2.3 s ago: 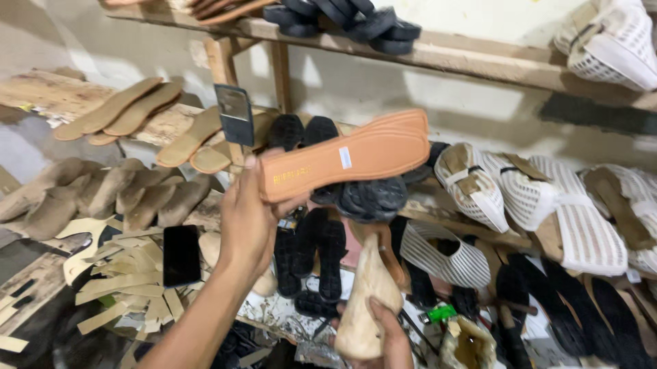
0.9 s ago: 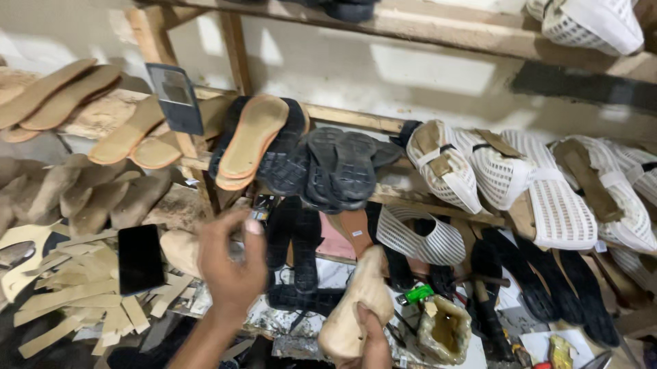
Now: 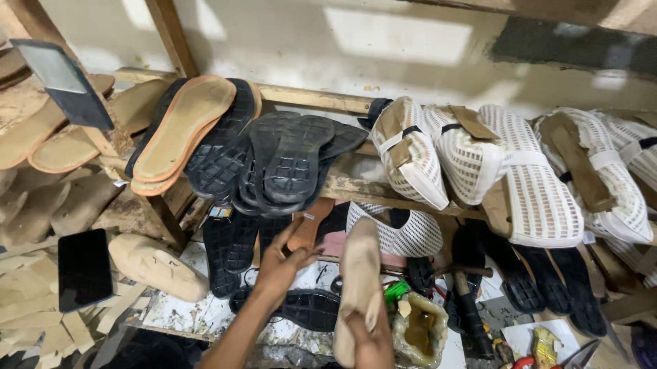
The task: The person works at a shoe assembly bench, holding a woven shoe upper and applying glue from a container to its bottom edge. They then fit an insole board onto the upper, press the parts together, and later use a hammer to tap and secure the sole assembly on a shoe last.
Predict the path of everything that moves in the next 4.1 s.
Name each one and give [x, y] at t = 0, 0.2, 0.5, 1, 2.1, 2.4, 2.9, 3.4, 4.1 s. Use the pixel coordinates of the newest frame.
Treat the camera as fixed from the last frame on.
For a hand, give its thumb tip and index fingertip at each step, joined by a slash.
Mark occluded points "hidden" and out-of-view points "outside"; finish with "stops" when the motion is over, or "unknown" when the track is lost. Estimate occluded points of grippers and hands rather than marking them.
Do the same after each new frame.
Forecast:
wooden shoe last: [359, 287] [342, 296] [344, 295] [326, 278] stops
orange insole with size sticker: [309, 225] [312, 225] [307, 220] [296, 235] [239, 249] [288, 270] [341, 282] [325, 281] [388, 286]
orange insole with tan underside: hidden [301, 262] [296, 242] [298, 266] [232, 244] [273, 239] [327, 238] [301, 264] [263, 283]
black rubber sole: hidden hidden [337, 212] [337, 212] [351, 235] [436, 233] [468, 248] stops
left hand: [309, 247]/[300, 218] [312, 233]/[305, 221] [305, 206]/[302, 197] [288, 230]/[294, 218] [239, 253]/[252, 248] [273, 265]/[285, 266] [320, 277]/[333, 276] [306, 254]/[306, 259] [255, 245]/[260, 240]
right hand: [351, 316]/[370, 289] [341, 347]/[363, 303] [345, 326]/[360, 287] [329, 231]/[331, 229] [361, 214]/[362, 217] [446, 229]/[444, 224] [370, 265]/[362, 258] [335, 266]/[330, 252] [389, 267]/[394, 250]

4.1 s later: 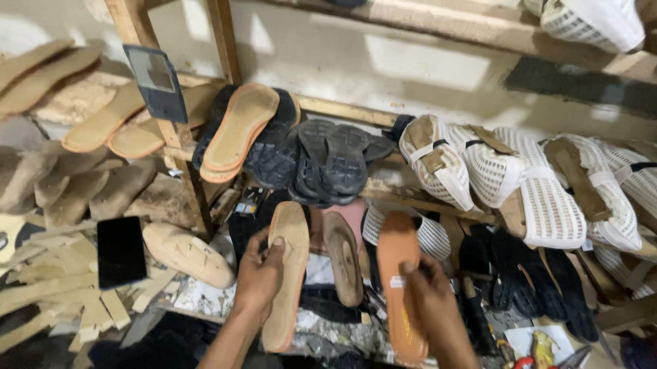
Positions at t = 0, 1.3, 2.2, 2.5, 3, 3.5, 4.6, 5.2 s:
orange insole with size sticker: [401, 285] [283, 265] [341, 215] [318, 230] stops
orange insole with tan underside: [285, 275] [271, 259] [339, 219] [327, 235] stops
black rubber sole: [242, 234] [242, 234] [244, 228] [245, 252] [225, 267] [243, 249] [266, 280] [241, 289]
black rubber sole: [267, 213] [267, 213] hidden hidden [248, 239] [252, 240] [259, 271] [226, 279]
black rubber sole: [296, 237] [296, 237] [296, 237] [296, 237] [296, 237] [285, 224] [268, 286] [243, 283]
black rubber sole: [328, 304] [328, 304] [328, 304] [328, 304] [328, 304] hidden hidden [286, 294]
small black packet: [249, 201] [249, 201] [249, 201] [249, 201] [249, 201] [252, 215] [291, 203] [291, 203]
left hand: [278, 240]/[282, 236] [282, 242]/[292, 240] [268, 231]/[268, 227] [255, 265]/[256, 256] [232, 278]/[217, 251] [263, 262]/[222, 243] [277, 275]/[275, 261] [252, 279]/[256, 279]
right hand: [403, 267]/[406, 253] [308, 290]/[322, 258] [331, 231]/[332, 215] [287, 257]/[282, 249] [258, 272]/[260, 247] [274, 240]/[276, 225] [306, 259]/[307, 244] [301, 316]/[305, 281]

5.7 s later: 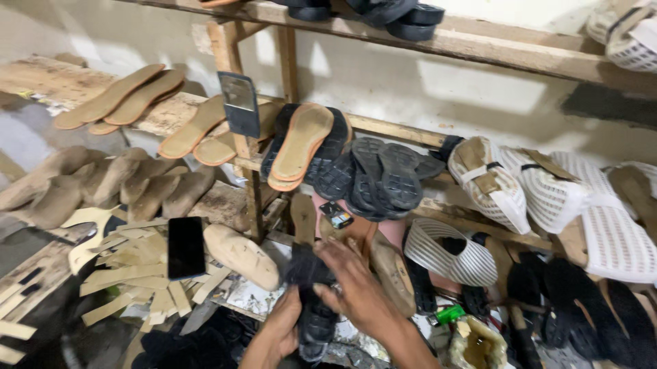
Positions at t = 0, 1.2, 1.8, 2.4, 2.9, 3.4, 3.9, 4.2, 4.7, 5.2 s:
wooden shoe last: [393, 275] [393, 275] [383, 262] [439, 291] [403, 318] [411, 328] [403, 330] [400, 327] [391, 310] [398, 319]
black rubber sole: [311, 305] [284, 292] [288, 291] [289, 284] stops
black rubber sole: [308, 299] [280, 287] stops
black rubber sole: [315, 305] [287, 292] [292, 290] [293, 282] stops
black rubber sole: [313, 292] [288, 285] [295, 286] [299, 279] stops
orange insole with tan underside: [331, 232] [331, 232] [331, 232] [336, 230] [334, 237] [326, 230] [306, 218] [300, 214] [358, 247] [356, 242]
wooden shoe last with ink mark: [241, 256] [229, 249] [231, 248] [238, 257] stops
left hand: [292, 268]/[319, 274] [257, 272]/[255, 248] [285, 283]/[284, 263] [350, 259]/[344, 248] [326, 261]/[319, 234] [349, 255]/[325, 225] [309, 241]/[295, 218] [301, 226]/[290, 210] [344, 258]/[339, 241] [392, 310]/[392, 298]
right hand: [325, 294]/[324, 259] [286, 277]/[300, 261] [366, 275]/[378, 253] [452, 299]/[459, 289] [381, 320]/[383, 306] [392, 330]/[390, 312] [379, 338]/[386, 313] [376, 337]/[388, 309] [375, 343]/[396, 307] [420, 286]/[436, 255]

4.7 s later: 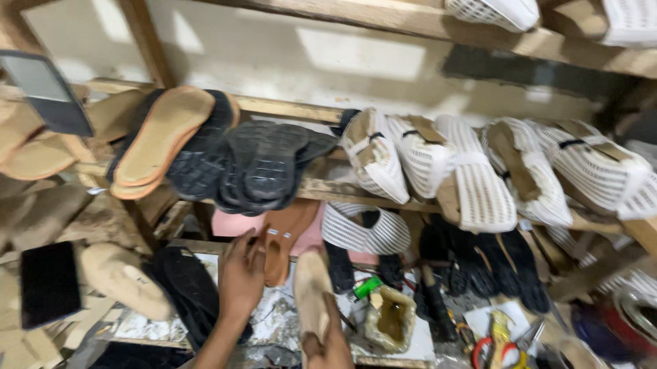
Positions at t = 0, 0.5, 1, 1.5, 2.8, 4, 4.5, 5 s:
white woven shoe upper: [366, 229] [366, 229] [360, 232] [378, 229] [380, 237] outside [165, 364] [165, 364]
black rubber sole: [340, 266] [340, 266] [340, 258] [342, 231] hidden [366, 279] stops
black rubber sole: [390, 269] [390, 269] [390, 269] [390, 269] [390, 269] [390, 269] [390, 269] [376, 235]
left hand: [264, 254]/[258, 237] [318, 298]/[319, 284] [341, 266]/[340, 254] [380, 263]/[371, 252] [401, 242]/[404, 222] outside unknown
right hand: [310, 332]/[329, 291] [346, 267]/[357, 232] [379, 227]/[371, 218] [388, 215]/[387, 210] [405, 234]/[403, 230] outside [393, 270]/[394, 251] [396, 260]/[393, 250]

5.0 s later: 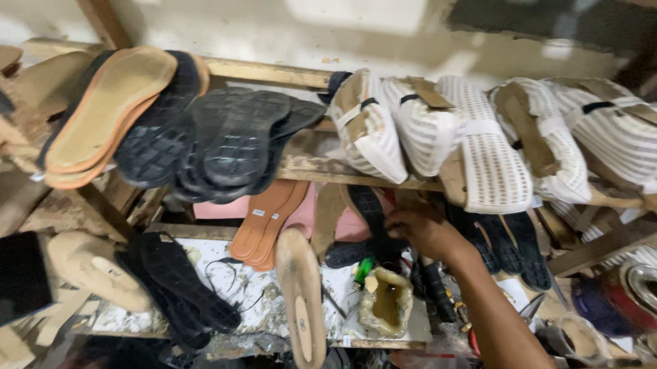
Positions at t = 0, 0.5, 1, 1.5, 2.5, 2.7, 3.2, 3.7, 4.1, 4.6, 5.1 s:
wooden shoe last: [302, 297] [302, 297] [302, 297] [302, 297] [296, 304] [274, 316] [279, 313] [253, 336] [274, 344] outside outside
black rubber sole: [357, 252] [335, 228] [357, 209] [373, 222] [471, 254] stops
black rubber sole: [370, 213] [373, 224] [384, 217] [378, 226] [477, 245] stops
orange-edged tan insole: hidden hidden hidden hidden [360, 204] [374, 196] [309, 261] [226, 265] [259, 285] [263, 341] outside
right hand: [391, 238]/[388, 227] [372, 222]/[381, 201] [386, 224]/[385, 206] [382, 215]/[374, 201] [366, 230]/[373, 212] [383, 219]/[382, 205] [313, 331]/[314, 299] [305, 333]/[293, 305] [302, 329]/[309, 291] [320, 346]/[332, 303] outside/[300, 338]

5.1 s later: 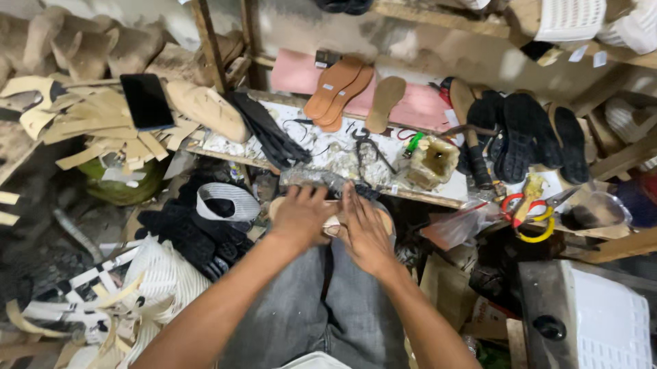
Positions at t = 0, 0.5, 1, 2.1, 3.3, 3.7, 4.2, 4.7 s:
wooden shoe last: [331, 221] [338, 226] [337, 230] [340, 235] stops
orange-edged tan insole: [331, 216] [337, 221] [337, 225] [338, 231] stops
left hand: [324, 240]/[334, 199] [301, 242]/[293, 204] [303, 221]/[294, 211] [303, 224]/[297, 215] stops
right hand: [334, 230]/[351, 187] [331, 241]/[323, 206] [322, 241]/[322, 207] [391, 154]/[391, 152] [387, 138]/[379, 131] [391, 144]/[389, 147] [389, 140]/[392, 137] [382, 146]/[381, 142]

